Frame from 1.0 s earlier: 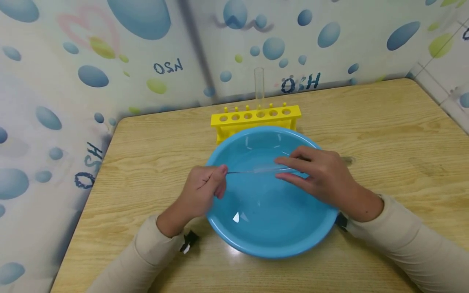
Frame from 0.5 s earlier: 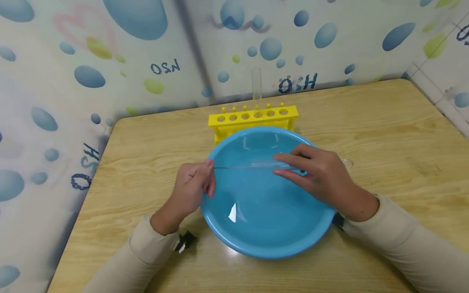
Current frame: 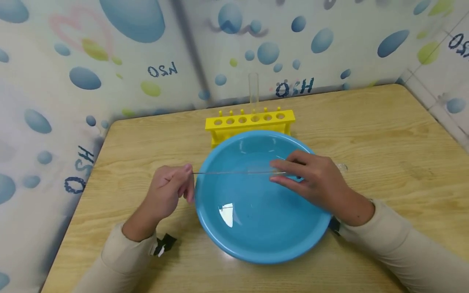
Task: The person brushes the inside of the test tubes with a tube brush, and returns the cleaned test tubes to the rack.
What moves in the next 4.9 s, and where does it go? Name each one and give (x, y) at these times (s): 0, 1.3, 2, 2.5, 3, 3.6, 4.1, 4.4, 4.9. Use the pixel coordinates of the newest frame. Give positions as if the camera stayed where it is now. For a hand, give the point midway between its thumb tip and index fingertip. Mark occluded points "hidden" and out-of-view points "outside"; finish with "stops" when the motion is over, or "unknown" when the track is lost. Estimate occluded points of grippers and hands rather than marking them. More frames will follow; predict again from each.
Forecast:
wire-handled test tube brush: (242, 173) (225, 182) (242, 185) (259, 182) (273, 180) (280, 176) stops
left hand: (180, 182) (178, 194) (194, 199) (214, 198) (224, 196) (228, 192) (219, 183) (219, 183) (219, 186)

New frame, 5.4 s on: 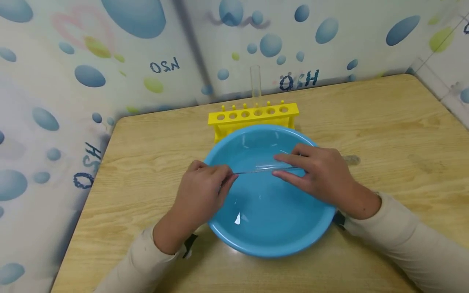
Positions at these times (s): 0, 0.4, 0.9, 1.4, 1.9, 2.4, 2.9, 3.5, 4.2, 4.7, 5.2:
wire-handled test tube brush: (283, 168) (284, 169) (284, 168) (283, 169) (283, 167) (282, 168) (283, 169) (282, 169) (280, 169) (278, 173) (269, 175)
left hand: (229, 179) (227, 176) (232, 175) (233, 190) (226, 181) (224, 185) (230, 176) (231, 190) (226, 184) (226, 186) (219, 187)

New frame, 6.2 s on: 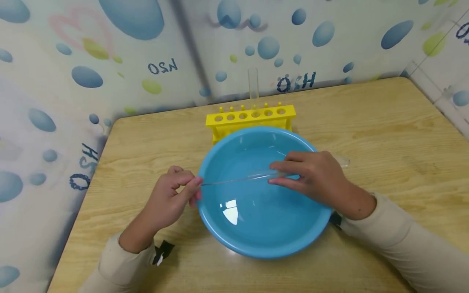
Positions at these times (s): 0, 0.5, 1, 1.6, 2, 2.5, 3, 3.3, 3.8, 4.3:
wire-handled test tube brush: (243, 180) (234, 181) (223, 182) (216, 182) (217, 184) (218, 181) (220, 182) (221, 182) (222, 182) (225, 183)
left hand: (196, 190) (186, 190) (174, 191) (167, 192) (168, 197) (175, 192) (180, 192) (181, 193) (182, 193) (188, 194)

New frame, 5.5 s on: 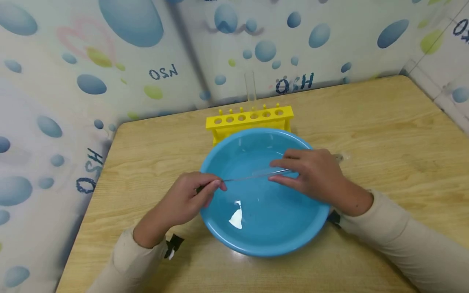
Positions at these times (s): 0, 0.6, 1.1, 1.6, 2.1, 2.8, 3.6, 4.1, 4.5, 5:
wire-handled test tube brush: (268, 174) (277, 171) (279, 171) (278, 171) (279, 172) (279, 172) (279, 167) (276, 167) (271, 166) (272, 166)
left hand: (218, 188) (227, 184) (230, 185) (231, 185) (233, 187) (230, 190) (223, 181) (220, 185) (212, 184) (218, 184)

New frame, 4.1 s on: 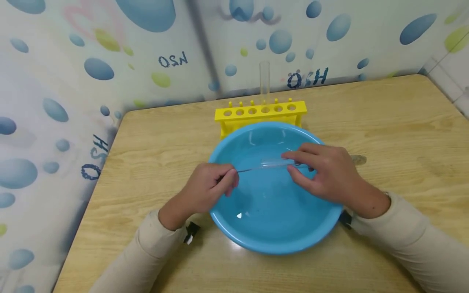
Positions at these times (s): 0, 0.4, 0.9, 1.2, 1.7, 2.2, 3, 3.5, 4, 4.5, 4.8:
wire-handled test tube brush: (289, 164) (283, 163) (284, 163) (283, 162) (283, 163) (283, 163) (288, 165) (288, 170) (287, 169) (283, 171) (277, 172)
left hand: (229, 181) (221, 179) (227, 179) (225, 179) (225, 179) (222, 179) (233, 175) (233, 186) (233, 187) (227, 185) (219, 185)
right hand: (282, 165) (277, 164) (282, 163) (281, 165) (281, 166) (280, 167) (282, 169) (278, 171) stops

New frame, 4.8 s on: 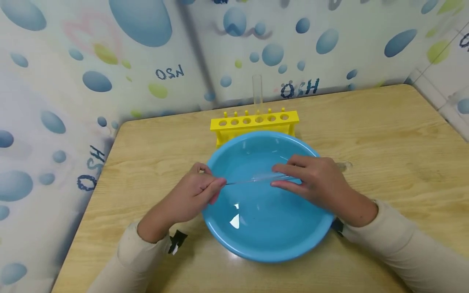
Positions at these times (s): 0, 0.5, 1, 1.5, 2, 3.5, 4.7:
wire-handled test tube brush: (270, 178) (257, 183) (240, 187) (227, 186) (220, 183) (235, 188) (285, 176)
left hand: (214, 192) (200, 199) (185, 203) (170, 200) (168, 196) (194, 201) (235, 193)

